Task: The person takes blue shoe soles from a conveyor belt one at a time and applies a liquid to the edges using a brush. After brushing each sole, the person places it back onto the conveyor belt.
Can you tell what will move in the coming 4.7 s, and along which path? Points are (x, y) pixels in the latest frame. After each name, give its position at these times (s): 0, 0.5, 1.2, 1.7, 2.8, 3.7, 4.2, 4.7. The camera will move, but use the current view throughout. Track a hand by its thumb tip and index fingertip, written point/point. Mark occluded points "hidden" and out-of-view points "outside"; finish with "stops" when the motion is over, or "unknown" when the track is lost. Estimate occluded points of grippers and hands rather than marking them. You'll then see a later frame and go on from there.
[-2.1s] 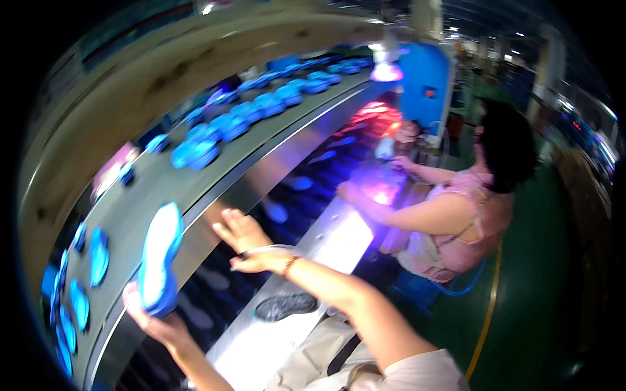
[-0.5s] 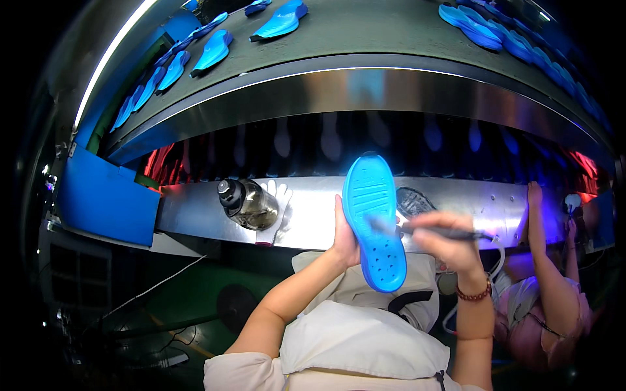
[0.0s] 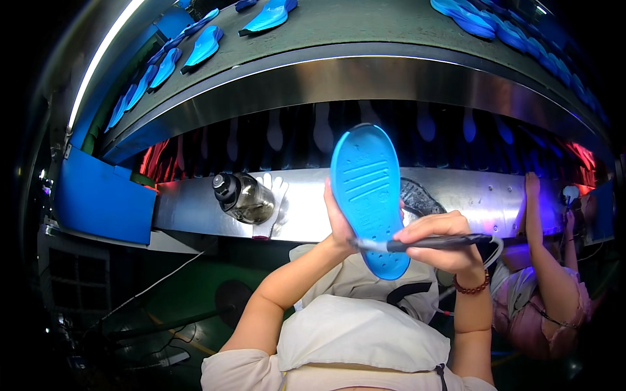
blue shoe sole: (370, 200) (344, 172) (399, 160) (397, 233) (354, 199) (368, 153) (376, 141) (396, 201)
black-handled brush with tube: (423, 242) (426, 254) (425, 252) (436, 262) (403, 282) (424, 227) (425, 226) (410, 248)
left hand: (323, 177)/(389, 177) (289, 165)/(363, 147) (348, 181)/(385, 175) (379, 205)/(395, 219) (307, 166)/(367, 161) (308, 160)/(364, 145) (323, 155)/(370, 147) (363, 177)/(387, 189)
right hand: (411, 243)/(405, 229) (416, 255)/(413, 245) (413, 256)/(408, 240) (427, 272)/(418, 262) (395, 269)/(394, 263) (422, 239)/(418, 222) (415, 246)/(409, 231) (401, 258)/(391, 249)

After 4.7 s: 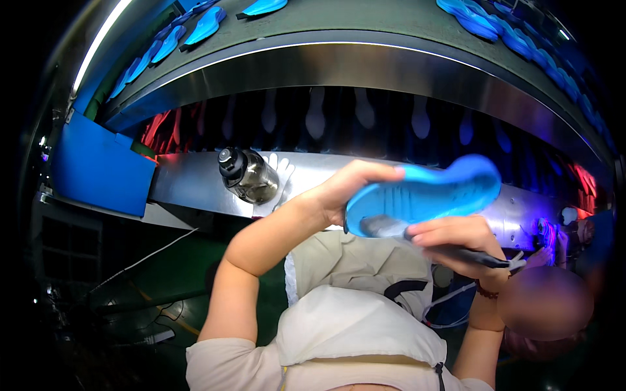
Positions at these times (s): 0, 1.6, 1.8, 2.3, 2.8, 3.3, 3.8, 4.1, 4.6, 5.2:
blue shoe sole: (423, 197) (405, 159) outside outside stops
blue shoe sole: (469, 20) (469, 20) (469, 20) (469, 20) (469, 20) (469, 20) (469, 20) (464, 3) (437, 102) (403, 215)
black-handled brush with tube: (438, 246) (447, 245) (465, 220) (466, 223) (464, 225) (465, 228) (477, 228) (486, 229) (508, 228) (436, 184)
left hand: (398, 169)/(416, 184) (355, 155)/(384, 159) (326, 25)/(367, 16) unknown
right hand: (427, 255)/(421, 245) (443, 245)/(434, 231) (479, 223)/(470, 208) (477, 222)/(467, 212) (473, 223)/(464, 212) (470, 221)/(461, 212) (482, 222)/(474, 212) (487, 227)/(486, 214) (509, 234)/(510, 217) (424, 183)/(423, 173)

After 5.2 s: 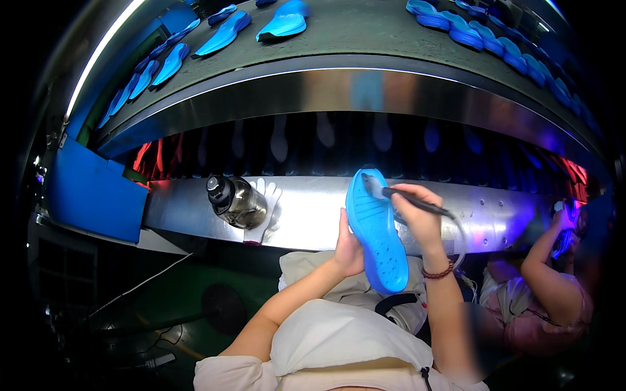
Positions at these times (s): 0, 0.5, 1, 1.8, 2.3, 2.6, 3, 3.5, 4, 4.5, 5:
blue shoe sole: (377, 231) (359, 226) (362, 208) (327, 167) (390, 161) (399, 212) (375, 224) (349, 208) (334, 202) (324, 193) (351, 163)
black-handled brush with tube: (408, 198) (413, 223) (411, 235) (408, 254) (411, 263) (413, 278) (433, 247) (430, 262) (386, 281) (402, 248) (393, 257)
left hand: (340, 208)/(389, 211) (318, 200)/(376, 206) (316, 184)/(376, 183) (268, 164)/(346, 147) (336, 182)/(371, 177) (363, 198)/(385, 208) (345, 196)/(368, 212) (296, 171)/(338, 182) (293, 173)/(349, 171) (267, 165)/(336, 153) (307, 180)/(356, 167)
right hand: (395, 199)/(394, 189) (396, 232)/(392, 220) (400, 240)/(394, 225) (400, 257)/(397, 245) (401, 266)/(395, 247) (402, 292)/(392, 282) (421, 267)/(413, 257) (421, 270)/(417, 252) (378, 272)/(374, 264) (393, 256)/(388, 245) (388, 257)/(385, 240)

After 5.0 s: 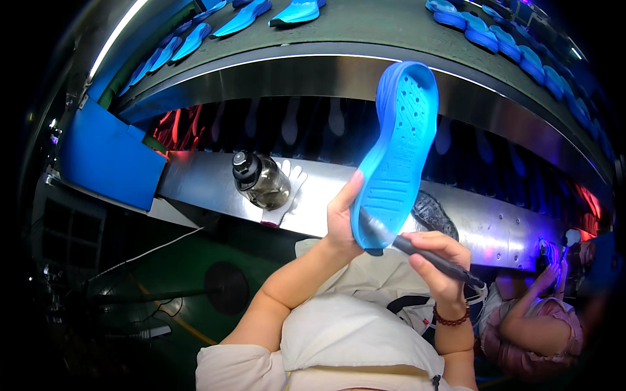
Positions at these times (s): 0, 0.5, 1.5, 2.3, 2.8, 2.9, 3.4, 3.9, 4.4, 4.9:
blue shoe sole: (395, 156) (402, 141) (396, 216) (402, 108) (358, 10) stops
blue shoe sole: (446, 14) (446, 14) (446, 14) (446, 14) (446, 14) (449, 3) (461, 15) (527, 56) (429, 92) (401, 225)
black-handled brush with tube: (423, 254) (432, 247) (458, 246) (511, 227) (481, 150) (485, 152) (477, 151) (484, 152) (470, 205) (451, 218)
blue shoe sole: (479, 32) (479, 32) (479, 32) (479, 32) (479, 32) (479, 32) (484, 39) (531, 67) stops
blue shoe sole: (506, 44) (506, 44) (506, 44) (506, 44) (506, 44) (506, 44) (514, 45) (553, 72) (553, 72) hidden
blue shoe sole: (532, 65) (532, 65) (532, 65) (532, 65) (532, 65) (532, 65) (544, 71) (572, 95) (572, 95) hidden
blue shoe sole: (554, 82) (554, 82) (554, 82) (554, 82) (554, 82) (554, 82) (565, 88) (589, 115) (589, 115) hidden
left hand: (349, 166)/(397, 161) (342, 148)/(395, 145) (395, 197)/(398, 208) (364, 89)/(416, 96) (458, 30)/(438, 12) (452, 30)/(438, 2) (468, 44)/(466, 28) (522, 76)/(520, 67) (385, 132)/(391, 106) (363, 188)/(414, 200)
right hand: (417, 254)/(417, 237) (423, 245)/(420, 231) (447, 252)/(441, 240) (512, 224)/(506, 212) (478, 143)/(510, 118) (479, 140)/(508, 118) (472, 137)/(497, 117) (478, 143)/(500, 117) (462, 199)/(468, 192) (446, 217)/(445, 208)

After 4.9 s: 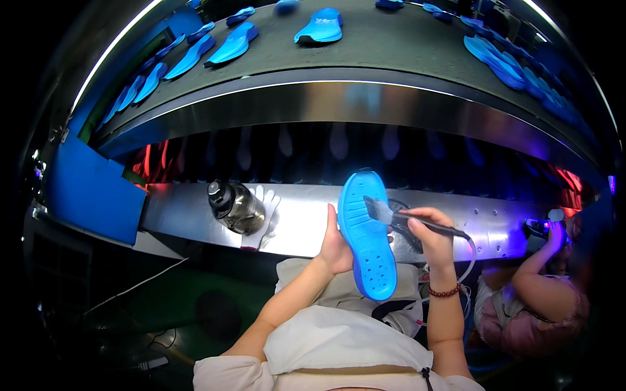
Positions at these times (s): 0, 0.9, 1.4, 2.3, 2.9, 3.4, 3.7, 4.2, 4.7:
blue shoe sole: (367, 235) (357, 236) (347, 215) (324, 182) (386, 214) (364, 237) (352, 227) (339, 214) (319, 202)
black-handled brush with tube: (416, 221) (411, 222) (404, 256) (406, 247) (401, 272) (417, 261) (419, 252) (387, 277) (404, 250)
left hand: (327, 205)/(379, 210) (320, 202)/(370, 204) (299, 188)/(367, 188) (264, 172)/(337, 153) (351, 204)/(379, 213) (344, 214)/(363, 225) (316, 199)/(345, 212) (301, 186)/(354, 185) (268, 177)/(334, 169)
right hand: (411, 220)/(409, 212) (394, 234)/(390, 220) (391, 256)/(386, 244) (404, 255)/(400, 241) (393, 280)/(385, 267) (414, 270)/(405, 260) (416, 260)/(410, 247) (377, 269)/(377, 261) (391, 266)/(387, 253)

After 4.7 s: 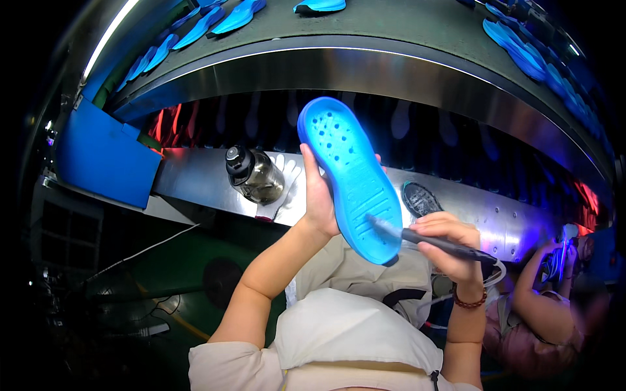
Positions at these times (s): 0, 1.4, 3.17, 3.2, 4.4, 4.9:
blue shoe sole: (350, 180) (418, 184) (384, 181) (384, 180) (382, 177) (394, 143)
black-handled brush with tube: (432, 242) (429, 249) (414, 167) (417, 166) (457, 183) (488, 219)
left hand: (297, 147)/(368, 146) (374, 155)/(406, 172) (376, 172)/(388, 176) (375, 172)/(387, 175) (350, 167)/(378, 173) (331, 136)/(372, 137)
right hand: (417, 256)/(415, 243) (417, 265)/(415, 250) (402, 154)/(402, 169) (405, 153)/(405, 168) (448, 175)/(443, 171) (496, 220)/(485, 212)

